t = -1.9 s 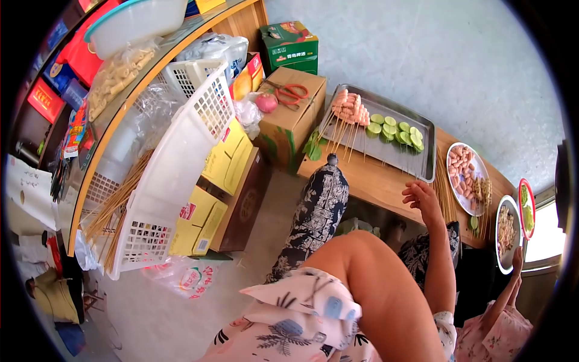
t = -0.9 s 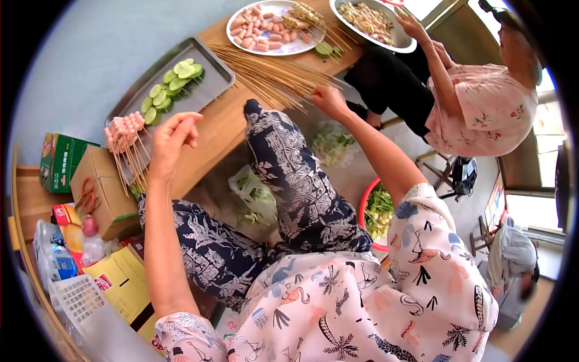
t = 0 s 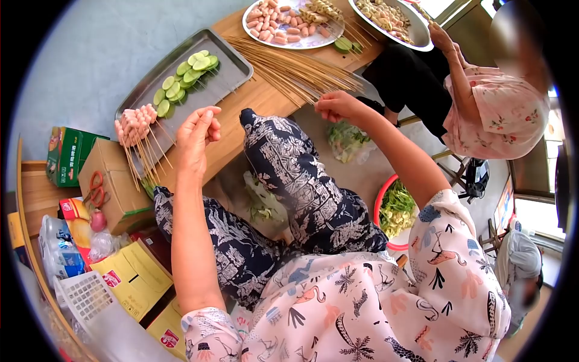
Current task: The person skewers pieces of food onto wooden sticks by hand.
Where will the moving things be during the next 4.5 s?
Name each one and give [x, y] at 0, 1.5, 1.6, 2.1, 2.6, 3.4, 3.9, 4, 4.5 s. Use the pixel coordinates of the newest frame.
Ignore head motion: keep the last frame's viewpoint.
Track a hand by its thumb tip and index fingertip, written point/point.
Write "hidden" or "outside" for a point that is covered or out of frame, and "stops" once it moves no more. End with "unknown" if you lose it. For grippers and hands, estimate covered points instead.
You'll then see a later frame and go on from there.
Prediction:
wooden skewer: [297, 87] [180, 99] [183, 97] [201, 94] [216, 104] [220, 102] [218, 105] stops
left hand: [209, 111]/[218, 111] [185, 98]/[196, 94] [186, 98]/[199, 95] [198, 105]/[222, 106] [213, 119]/[234, 130] [218, 118]/[239, 128] [217, 116]/[238, 127] unknown
right hand: [317, 106]/[322, 112] [268, 39]/[262, 37] [269, 36]/[267, 35] [235, 23]/[230, 24] [245, 16]/[233, 18] [241, 20]/[227, 20] [236, 23]/[223, 25] stops

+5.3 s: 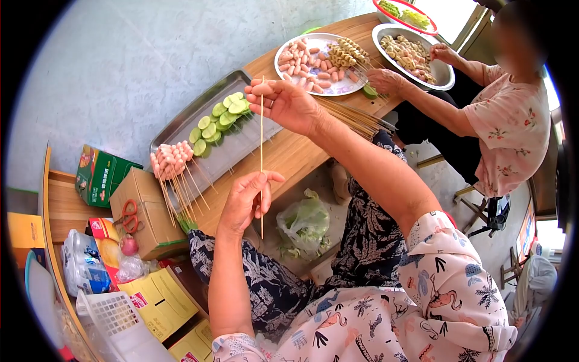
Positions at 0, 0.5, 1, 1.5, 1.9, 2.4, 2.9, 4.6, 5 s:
wooden skewer: [261, 158] [248, 155] [253, 149] [256, 147] [257, 148] [260, 149] hidden hidden hidden
small pink sausage: [262, 89] [243, 133] [250, 134] [255, 133] [255, 133] [257, 133] hidden hidden hidden
small pink sausage: hidden hidden hidden hidden hidden [278, 71] [278, 74] [269, 73] [267, 78]
left hand: [263, 172]/[280, 179] [249, 164]/[268, 168] [256, 163]/[274, 169] [260, 162]/[277, 168] stops
right hand: [270, 82]/[255, 83] [251, 114]/[236, 127] [308, 89]/[306, 85] [312, 89]/[313, 87] [307, 86]/[314, 87] [281, 73]/[279, 71] [282, 76]/[280, 72] [274, 75]/[269, 64] [278, 69]/[267, 69]

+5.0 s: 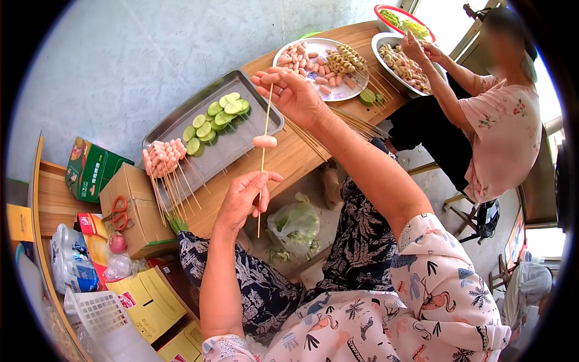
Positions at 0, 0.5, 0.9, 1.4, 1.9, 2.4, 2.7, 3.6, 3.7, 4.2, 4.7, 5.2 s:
wooden skewer: hidden [264, 158] [265, 159] [265, 159] [266, 160] [261, 158] [255, 157] [253, 150] [255, 149] [258, 152] [263, 168] [265, 167]
small pink sausage: hidden [265, 142] [266, 142] [267, 143] [268, 143] [261, 140] [254, 138] [252, 136] [254, 136] [257, 137] [265, 150] [267, 150]
small pink sausage: [271, 79] [270, 81] [271, 83] [274, 83] [272, 87] [260, 105] [252, 122] [251, 123] [251, 124] [256, 124] [266, 138] [268, 138]
right hand: [282, 70]/[270, 70] [281, 75]/[266, 72] [282, 75]/[264, 72] [284, 71]/[262, 72] [280, 78]/[259, 78] [267, 92]/[246, 98] [256, 111]/[237, 118] [306, 96]/[301, 91] [303, 95]/[298, 91] [301, 74]/[300, 75] [300, 82]/[292, 87] [293, 77]/[279, 76]

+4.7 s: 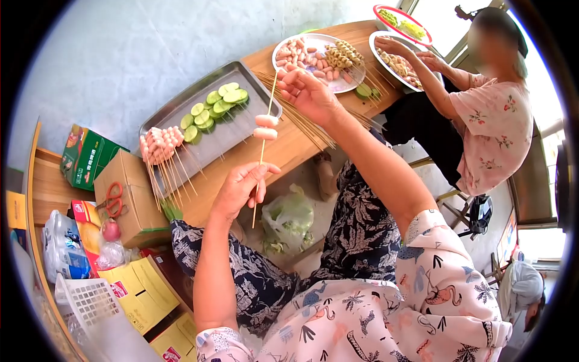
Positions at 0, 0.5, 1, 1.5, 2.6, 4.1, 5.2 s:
wooden skewer: [262, 150] [264, 150] [266, 149] hidden [263, 151] [254, 142] [254, 143]
small pink sausage: [265, 133] [267, 133] [269, 134] hidden [266, 133] [252, 118] [252, 113]
small pink sausage: [266, 121] [268, 121] [270, 122] hidden [267, 121] [251, 109] [252, 104]
small pink sausage: [289, 77] [283, 69] [283, 70] [281, 71] [274, 81] [251, 100] [253, 95]
right hand: [301, 70]/[293, 75] [294, 66]/[281, 65] [294, 67]/[279, 65] [294, 67]/[278, 65] [285, 73]/[267, 71] [247, 116]/[239, 120] [247, 112]/[240, 118]

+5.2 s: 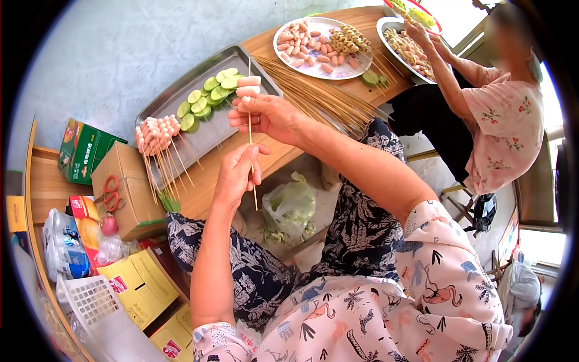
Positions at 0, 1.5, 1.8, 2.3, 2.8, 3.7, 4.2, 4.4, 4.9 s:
wooden skewer: [251, 134] [257, 129] [262, 139] stops
small pink sausage: [248, 101] [258, 100] [265, 108] [269, 109] stops
small pink sausage: [248, 91] [257, 89] [266, 96] [271, 97] stops
small pink sausage: [249, 81] [259, 79] [268, 84] [273, 87] stops
small pink sausage: hidden [300, 52] [285, 58] [280, 58] [281, 58] [282, 60] stops
left hand: [255, 145]/[268, 153] [261, 145]/[272, 153] [264, 155]/[276, 163] [266, 155]/[277, 165] stops
right hand: [243, 101]/[235, 107] [301, 50]/[299, 46] [290, 59]/[286, 51] [285, 62]/[279, 49] [289, 57]/[281, 48] [291, 56]/[281, 53] [291, 56]/[283, 52] [291, 55]/[281, 54] [288, 55]/[276, 52]

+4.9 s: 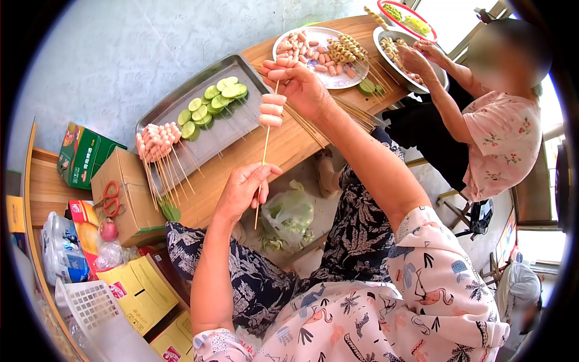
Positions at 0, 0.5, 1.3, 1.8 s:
small pink sausage: [279, 74] [274, 81] [264, 88] [263, 84]
right hand: [288, 67]/[276, 63] [280, 77]/[269, 71] [261, 85]/[249, 96] [260, 80]/[248, 92]

